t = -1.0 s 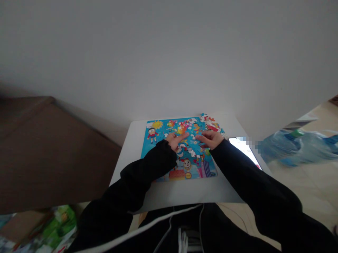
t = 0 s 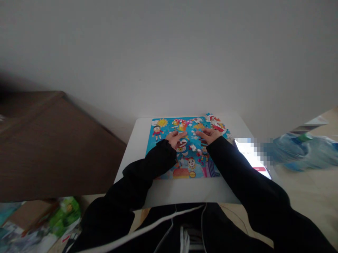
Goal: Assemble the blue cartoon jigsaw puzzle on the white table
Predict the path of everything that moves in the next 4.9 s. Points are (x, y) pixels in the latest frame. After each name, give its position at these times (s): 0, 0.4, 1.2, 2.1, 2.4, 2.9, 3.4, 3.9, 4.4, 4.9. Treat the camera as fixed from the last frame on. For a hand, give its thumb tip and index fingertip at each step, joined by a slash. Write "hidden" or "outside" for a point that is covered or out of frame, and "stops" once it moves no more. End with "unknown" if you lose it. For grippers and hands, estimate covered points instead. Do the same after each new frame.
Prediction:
blue jigsaw piece with pink and yellow pattern: (191, 131) (183, 126) (186, 127) (184, 130) (183, 130) (182, 131) (181, 131) (179, 132) (180, 131) (182, 131)
left hand: (187, 132)/(183, 131) (175, 128)/(175, 122) (184, 132)/(182, 122) (176, 135)/(176, 129) (177, 133)/(175, 133) (178, 136)/(178, 134) (176, 140)/(175, 141) (172, 134)/(174, 132) (174, 134)/(176, 130) (177, 134)/(176, 132)
right hand: (195, 132)/(198, 133) (186, 126)/(187, 123) (189, 130)/(190, 126) (188, 132)/(189, 128) (187, 134)/(188, 128) (187, 136)/(187, 127) (186, 134)/(186, 127) (183, 134)/(184, 129) (186, 136)/(185, 128) (190, 137)/(188, 129)

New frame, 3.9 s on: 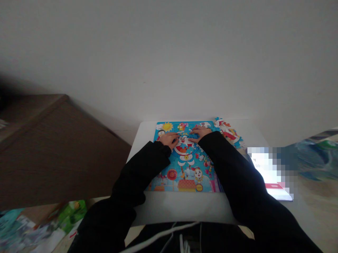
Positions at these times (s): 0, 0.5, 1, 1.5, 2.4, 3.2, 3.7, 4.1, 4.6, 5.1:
right hand: (189, 139)/(190, 134) (192, 141)/(192, 132) (197, 143)/(194, 134) (197, 142)/(197, 132) (185, 138)/(184, 133) (187, 136)/(184, 134) (182, 138)/(183, 131) (182, 136)/(181, 136) (199, 122)/(195, 123) (197, 135)/(196, 129)

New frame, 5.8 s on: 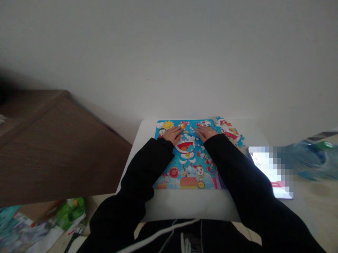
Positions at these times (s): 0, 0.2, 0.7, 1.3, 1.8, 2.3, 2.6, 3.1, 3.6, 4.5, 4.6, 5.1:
blue jigsaw piece with colorful balloon pattern: hidden (220, 124) (211, 129) (214, 128) (204, 127) (194, 127) (186, 128) stops
left hand: (180, 135)/(182, 130) (180, 135)/(183, 129) (179, 134)/(181, 128) (178, 132)/(180, 127) (190, 152)/(189, 140) (190, 152)/(190, 147) (186, 146)/(187, 144) (183, 145)/(184, 136) (185, 144)/(184, 135) (185, 144)/(184, 134) (185, 144)/(183, 134) (184, 139)/(183, 135)
right hand: (198, 131)/(195, 128) (214, 123)/(213, 120) (207, 135)/(206, 127) (213, 128)/(213, 126) (203, 128)/(203, 124) (193, 127)/(192, 124) (186, 128)/(184, 127) (184, 130)/(183, 129) stops

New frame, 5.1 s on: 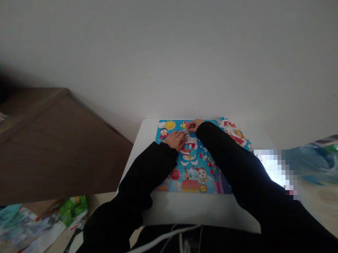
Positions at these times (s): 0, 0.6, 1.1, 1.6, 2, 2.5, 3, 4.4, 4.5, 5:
blue jigsaw piece with colorful balloon pattern: (187, 129) (190, 130) (191, 129) (190, 128) (189, 128) (191, 128) (191, 126) (193, 119) (192, 120) (191, 124)
right hand: (188, 132)/(187, 130) (190, 136)/(191, 131) (191, 136)/(191, 126) (191, 136)/(191, 125) (187, 135)/(184, 131) (194, 130)/(193, 124) (191, 127)/(192, 121) (194, 120)/(195, 117) (194, 121)/(194, 118) (190, 124)/(191, 120)

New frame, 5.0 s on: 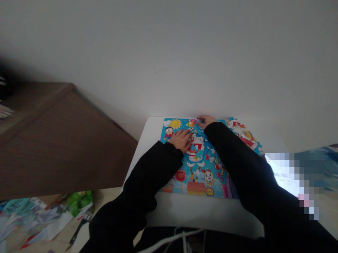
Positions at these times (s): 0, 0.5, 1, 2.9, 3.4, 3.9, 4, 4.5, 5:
blue jigsaw piece with red markings: hidden hidden hidden hidden (230, 122) (232, 123) (226, 124) (213, 125) (208, 125)
left hand: (191, 141)/(192, 134) (191, 142)/(192, 134) (192, 142)/(192, 134) (192, 141)/(193, 133) (192, 142)/(192, 133) (191, 141)/(192, 132) (191, 141)/(192, 132) (192, 142)/(193, 132) (195, 134)/(196, 130)
right hand: (196, 123)/(197, 119) (195, 136)/(190, 131) (198, 136)/(192, 132) unknown

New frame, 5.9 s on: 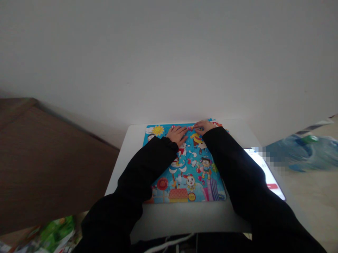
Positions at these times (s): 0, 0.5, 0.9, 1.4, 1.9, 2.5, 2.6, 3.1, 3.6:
blue and white jigsaw piece: hidden hidden hidden (214, 122) (219, 117) (223, 162) stops
yellow patterned jigsaw piece: hidden hidden hidden hidden hidden (225, 133) (225, 133) (227, 132) (237, 129)
left hand: (187, 137)/(188, 129) (187, 137)/(188, 129) (188, 137)/(189, 128) (192, 134)/(191, 128) (191, 134)/(190, 128) (190, 134)/(190, 127) (190, 133)/(190, 127) (189, 133)/(189, 127) (203, 150)/(206, 139)
right hand: (195, 130)/(193, 128) (195, 129)/(193, 127) (195, 129)/(194, 126) (216, 119)/(217, 117) (221, 116)/(220, 113) (228, 143)/(226, 140) (230, 136)/(228, 131) (226, 135)/(223, 123) (239, 127)/(237, 120)

